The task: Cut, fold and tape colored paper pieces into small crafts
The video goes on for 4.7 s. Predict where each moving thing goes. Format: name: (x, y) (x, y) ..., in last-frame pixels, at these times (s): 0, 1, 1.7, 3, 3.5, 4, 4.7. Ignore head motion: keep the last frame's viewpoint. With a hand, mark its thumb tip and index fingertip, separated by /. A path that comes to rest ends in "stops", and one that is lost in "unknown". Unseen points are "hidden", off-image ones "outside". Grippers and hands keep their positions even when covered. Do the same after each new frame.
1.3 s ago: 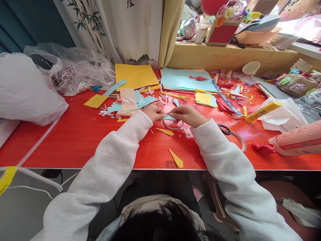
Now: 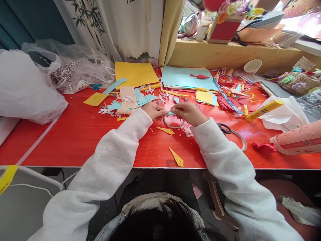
light blue paper piece: (170, 113) (169, 114) (169, 112) (166, 101) (167, 99) stops
left hand: (170, 112)/(166, 117) (168, 112)/(166, 114) (168, 111)/(167, 113) (170, 103)/(168, 103) (170, 104)/(169, 106) (169, 104)/(166, 107) (158, 96)/(160, 99)
right hand: (170, 110)/(172, 115) (171, 112)/(170, 113) (173, 110)/(171, 111) (171, 104)/(172, 112) (172, 98)/(170, 109) (173, 99)/(170, 109) (175, 98)/(172, 106)

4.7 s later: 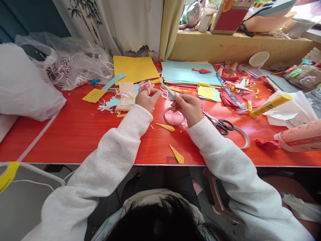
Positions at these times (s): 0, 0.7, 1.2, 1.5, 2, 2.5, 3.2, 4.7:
light blue paper piece: (169, 93) (167, 102) (171, 101) (171, 101) (171, 102) (172, 102) (169, 106) (174, 114)
left hand: (159, 92)/(160, 95) (172, 101)/(170, 100) (169, 101)/(167, 101) (168, 100)/(167, 100) (171, 101)/(167, 105) (173, 106)/(171, 105) (175, 103)/(170, 106) (167, 94)/(164, 95)
right hand: (176, 93)/(173, 102) (171, 97)/(175, 107) (173, 95)/(170, 107) (173, 96)/(171, 106) (173, 100)/(171, 104) (172, 99)/(174, 101) (176, 94)/(173, 94) (168, 109)/(168, 112)

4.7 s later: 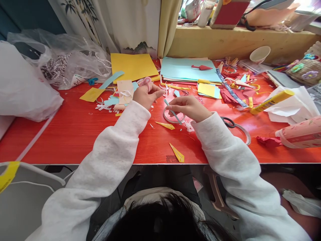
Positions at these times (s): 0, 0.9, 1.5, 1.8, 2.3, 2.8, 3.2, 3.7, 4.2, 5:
light blue paper piece: (173, 112) (185, 100) (173, 105) (171, 103) (171, 104) (171, 105) (170, 105) (172, 119) (172, 119) (187, 101)
yellow folded paper petal: (168, 126) (171, 127) (164, 106) (162, 102) (162, 103) (163, 103) (163, 101) (159, 103) (162, 102) (180, 80)
yellow folded paper petal: (178, 155) (178, 155) (178, 155) (178, 155) (178, 155) (178, 155) (178, 155) (178, 155) (178, 155) (182, 142)
left hand: (166, 92)/(163, 93) (169, 129)/(168, 122) (164, 111)/(165, 104) (165, 108)/(164, 99) (165, 109)/(165, 101) (165, 109)/(166, 101) (167, 104)/(165, 98) (162, 104)/(168, 87) (161, 87)/(163, 84) (182, 140)/(179, 136)
right hand: (167, 108)/(167, 111) (177, 92)/(176, 93) (172, 105)/(174, 106) (171, 104)/(174, 100) (171, 106)/(170, 104) (171, 107)/(171, 108) (170, 104)/(169, 107) (166, 109)/(164, 113) (164, 110)/(166, 112) (181, 89)/(180, 91)

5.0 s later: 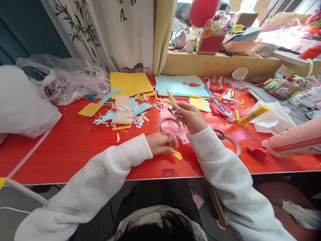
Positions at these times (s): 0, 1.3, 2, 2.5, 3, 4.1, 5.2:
light blue paper piece: (180, 116) (167, 126) (167, 129) (168, 129) (168, 129) (170, 124) (166, 125)
yellow folded paper petal: (177, 155) (154, 116) (153, 120) (155, 120) (155, 120) (158, 112) (158, 116)
left hand: (176, 153)/(174, 149) (152, 109)/(149, 110) (152, 115)/(153, 115) (153, 115)/(154, 114) (153, 114)/(154, 114) (142, 96)/(144, 94) (154, 106)/(155, 110)
right hand: (173, 106)/(172, 107) (161, 123)/(158, 124) (160, 124)/(158, 124) (160, 124)/(157, 126) (160, 120)/(158, 127) (161, 116)/(161, 118) (159, 119)/(159, 123)

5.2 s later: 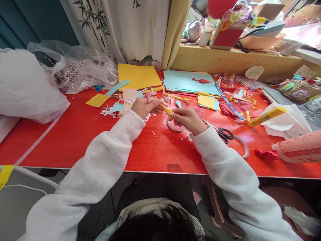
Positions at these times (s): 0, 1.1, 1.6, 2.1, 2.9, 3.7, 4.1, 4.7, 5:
light blue paper piece: (175, 120) (181, 117) (179, 121) (176, 121) (173, 121) (172, 126) stops
yellow folded paper petal: hidden (172, 103) (171, 107) (171, 105) (165, 106) hidden hidden hidden hidden
yellow folded paper petal: (167, 110) (169, 109) (168, 109) (161, 115) (158, 108) (163, 109) stops
left hand: (165, 99)/(164, 104) (164, 101)/(161, 106) (165, 97)/(164, 102) (167, 100)/(163, 107) (161, 96)/(159, 97) (157, 97)/(155, 96) (158, 98)/(156, 97) (159, 100)/(157, 99) (160, 100)/(157, 98)
right hand: (168, 114)/(168, 118) (173, 105)/(174, 110) (173, 107)/(174, 107) (175, 106)/(171, 106) (170, 114)/(167, 107) (168, 113)/(164, 109) stops

